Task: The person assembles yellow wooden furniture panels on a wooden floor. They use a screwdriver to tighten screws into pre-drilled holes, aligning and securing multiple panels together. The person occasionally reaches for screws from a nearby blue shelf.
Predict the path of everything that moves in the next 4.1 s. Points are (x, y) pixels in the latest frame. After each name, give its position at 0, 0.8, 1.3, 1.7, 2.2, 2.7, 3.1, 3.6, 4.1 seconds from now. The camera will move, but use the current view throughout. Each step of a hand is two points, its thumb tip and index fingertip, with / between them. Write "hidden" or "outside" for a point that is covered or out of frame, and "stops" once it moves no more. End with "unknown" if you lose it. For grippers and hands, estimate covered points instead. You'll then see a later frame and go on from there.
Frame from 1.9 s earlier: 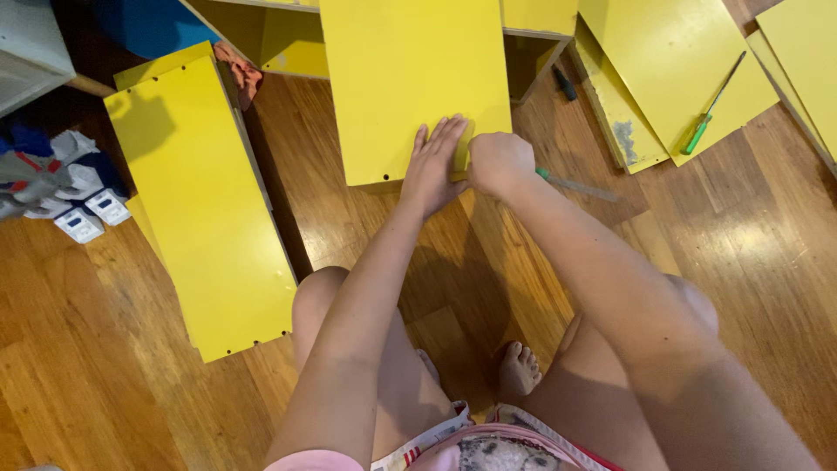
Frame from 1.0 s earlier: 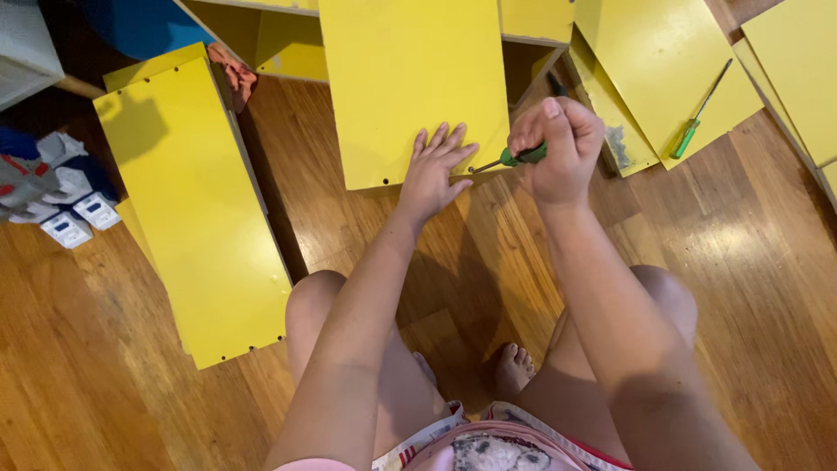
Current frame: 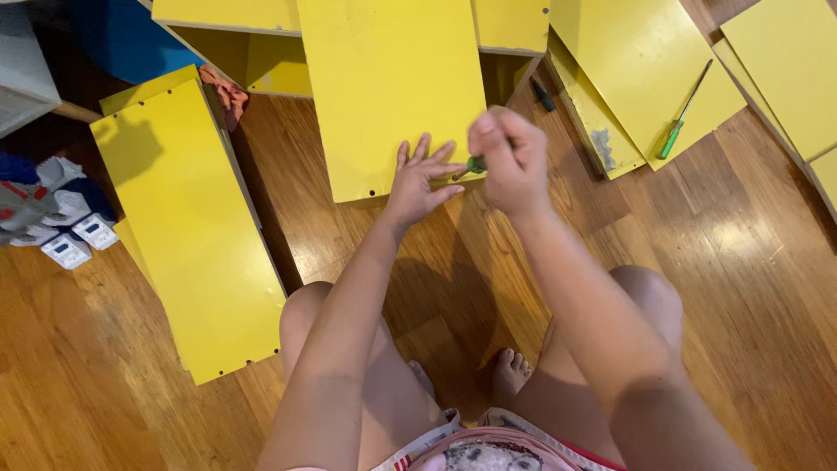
green and black screwdriver: (476, 165) (461, 159) (441, 141) (442, 151) (450, 156) (575, 139) (469, 170) (482, 154) outside
left hand: (462, 191)/(465, 171) (455, 178)/(457, 175) (456, 182)/(455, 179) (457, 184)/(458, 180) (455, 192)/(457, 174) (456, 183)/(454, 182) (446, 169)/(448, 167) (449, 158)/(448, 148) outside
right hand: (481, 116)/(478, 142) (460, 149)/(483, 127) (459, 186)/(436, 163) (460, 178)/(438, 148) (460, 172)/(438, 161) (602, 97)/(599, 65) (447, 180)/(456, 177) (462, 164)/(467, 157) outside

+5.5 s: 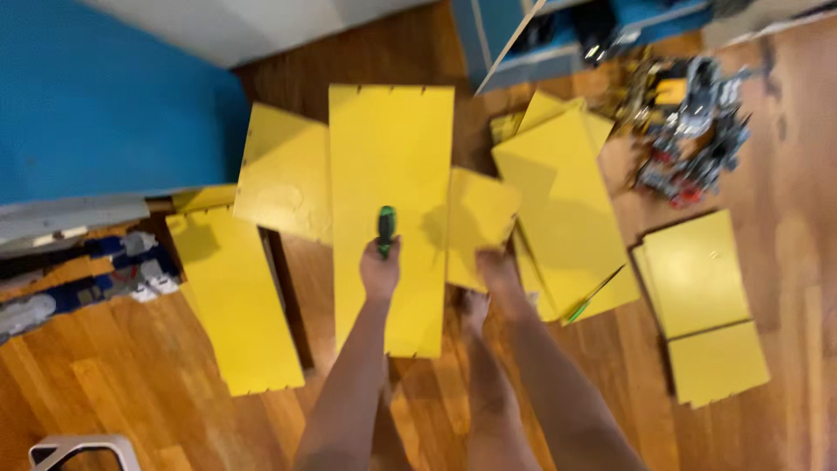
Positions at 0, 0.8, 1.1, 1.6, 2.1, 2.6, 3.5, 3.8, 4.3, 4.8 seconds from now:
green and black screwdriver: (386, 235) (340, 279) (348, 281) (349, 320) (500, 444) (624, 406) (672, 336) (653, 375) (663, 353) (702, 366)
long yellow panel: (390, 203) (405, 250) (411, 256) (411, 264) (591, 437) (710, 442) (733, 331) (756, 343) (776, 300) (676, 406)
small yellow panel: hidden hidden (436, 335) (502, 369) (645, 470) (712, 432) (761, 312) (767, 313) hidden hidden
left hand: (398, 238)/(389, 249) (359, 281)/(357, 273) (364, 282)/(367, 275) (372, 333)/(372, 318) (517, 468)/(517, 455) (633, 432)/(629, 425) (684, 359)/(672, 351) (668, 392)/(657, 397) (673, 366)/(667, 365) (694, 374)/(685, 366)
right hand: (475, 252)/(477, 251) (452, 314)/(441, 311) (434, 310)/(424, 311) (494, 401)/(488, 386) outside (691, 461)/(693, 451) (740, 352)/(724, 345) (766, 367)/(746, 371) (778, 333)/(784, 327) (731, 359)/(727, 345)

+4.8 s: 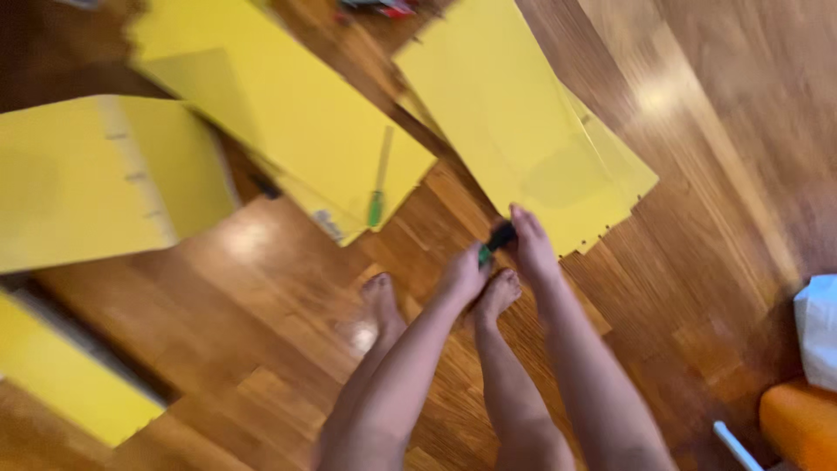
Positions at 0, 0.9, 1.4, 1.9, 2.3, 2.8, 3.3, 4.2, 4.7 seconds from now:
green and black screwdriver: (493, 245) (246, 297) (227, 245) (210, 252) (207, 255) (224, 252) (213, 253) (208, 265) (200, 254)
left hand: (492, 258)/(483, 253) (248, 294)/(244, 266) (246, 239)/(248, 219) (232, 252)/(227, 231) (229, 253)/(227, 229) (244, 249)/(241, 232) (236, 254)/(240, 245) (240, 254)/(240, 236) (239, 249)/(237, 232)
right hand: (508, 222)/(510, 206) (210, 313)/(216, 292) (195, 224)/(204, 233) (174, 242)/(188, 249) (170, 256)/(184, 255) (184, 253)/(204, 261) (162, 266)/(188, 272) (158, 263)/(184, 266) (152, 267)/(184, 273)

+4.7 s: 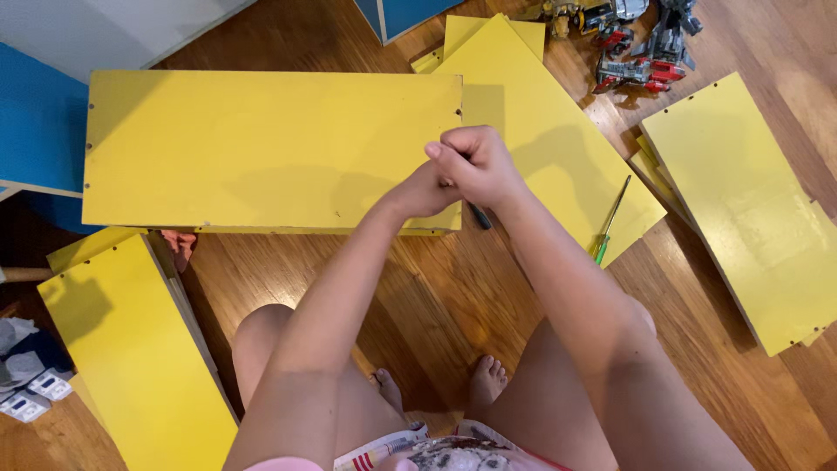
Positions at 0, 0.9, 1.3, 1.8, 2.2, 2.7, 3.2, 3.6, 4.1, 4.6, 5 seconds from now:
green and black screwdriver: (454, 170) (469, 152) (470, 162) (459, 164) (462, 144) (466, 154) (468, 150) (457, 151) (463, 140) (460, 140) (451, 150)
left hand: (475, 189)/(477, 170) (484, 182)/(485, 163) (488, 173)/(480, 161) (482, 182)/(475, 155) (476, 169)/(470, 163) (480, 173)/(478, 161) (475, 176)/(480, 168) (473, 163)/(457, 146) (475, 168)/(471, 156) (466, 167)/(464, 156) (466, 179)/(458, 176)
right hand: (431, 148)/(453, 172) (459, 162)/(488, 149) (478, 175)/(471, 142) (467, 176)/(458, 149) (454, 159)/(483, 142) (466, 155)/(481, 141) (481, 179)/(465, 178) (468, 164)/(465, 140) (454, 155)/(478, 133) (453, 154)/(474, 131) (473, 178)/(455, 174)

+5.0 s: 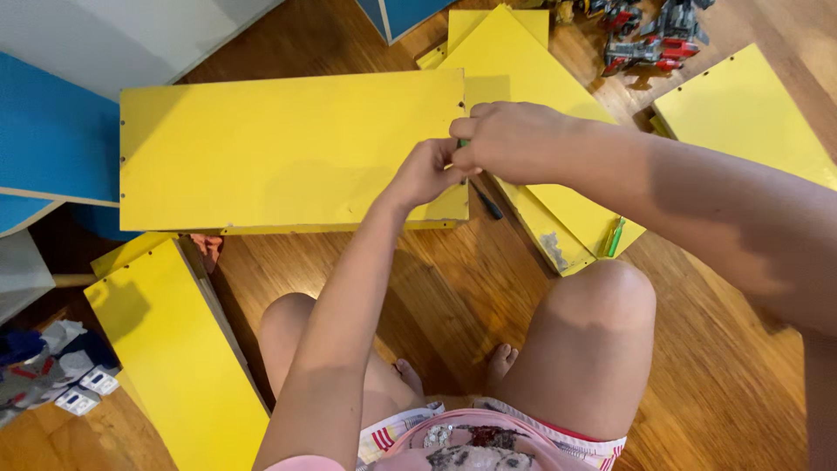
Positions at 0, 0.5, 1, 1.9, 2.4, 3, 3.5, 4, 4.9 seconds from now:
green and black screwdriver: (462, 144) (471, 161) (460, 142) (462, 144) (467, 166) (464, 138) (469, 149) (459, 137) (466, 156)
left hand: (478, 172)/(469, 169) (489, 178)/(479, 143) (477, 160)/(460, 147) (475, 172)/(467, 162) (477, 179)/(471, 153) (478, 159)/(466, 155) (481, 164)/(474, 153) (471, 164)/(464, 165) (477, 169)/(471, 157)
right hand: (484, 169)/(466, 166) (480, 167)/(470, 146) (465, 157)/(464, 134) (476, 166)/(444, 155) (477, 173)/(454, 162) (456, 149)/(486, 130) (464, 144)/(478, 125) (451, 153)/(481, 130) (462, 176)/(444, 154)

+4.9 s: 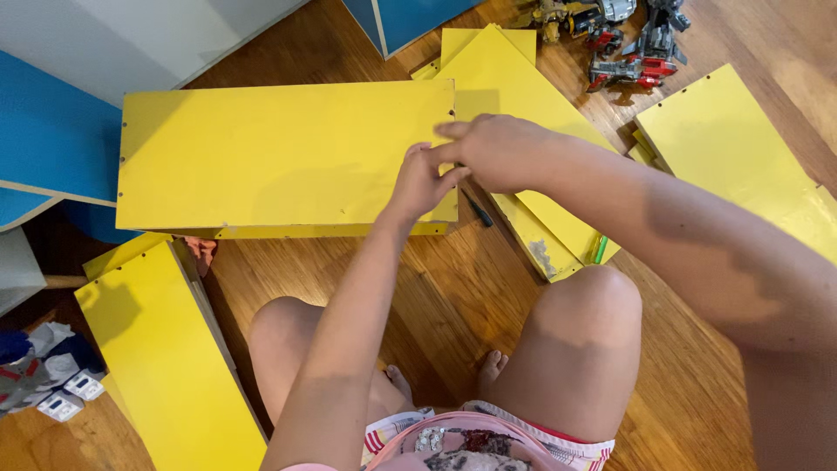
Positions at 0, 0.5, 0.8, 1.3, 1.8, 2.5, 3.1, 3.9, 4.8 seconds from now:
green and black screwdriver: (458, 160) (459, 159) (455, 158) (457, 150) (459, 148) (459, 156) (463, 158) (464, 155) (422, 162)
left hand: (468, 173)/(463, 161) (470, 168)/(472, 152) (473, 170)/(457, 151) (472, 169)/(459, 164) (479, 171)/(464, 158) (471, 171)/(468, 159) (478, 171)/(460, 158) (474, 164)/(470, 157) (430, 170)/(426, 178)
right hand: (454, 179)/(436, 157) (459, 174)/(436, 157) (455, 152)/(456, 140) (458, 163)/(461, 140) (467, 159)/(462, 138) (455, 165)/(442, 130) (458, 152)/(480, 131) (468, 169)/(446, 150) (478, 178)/(481, 175)

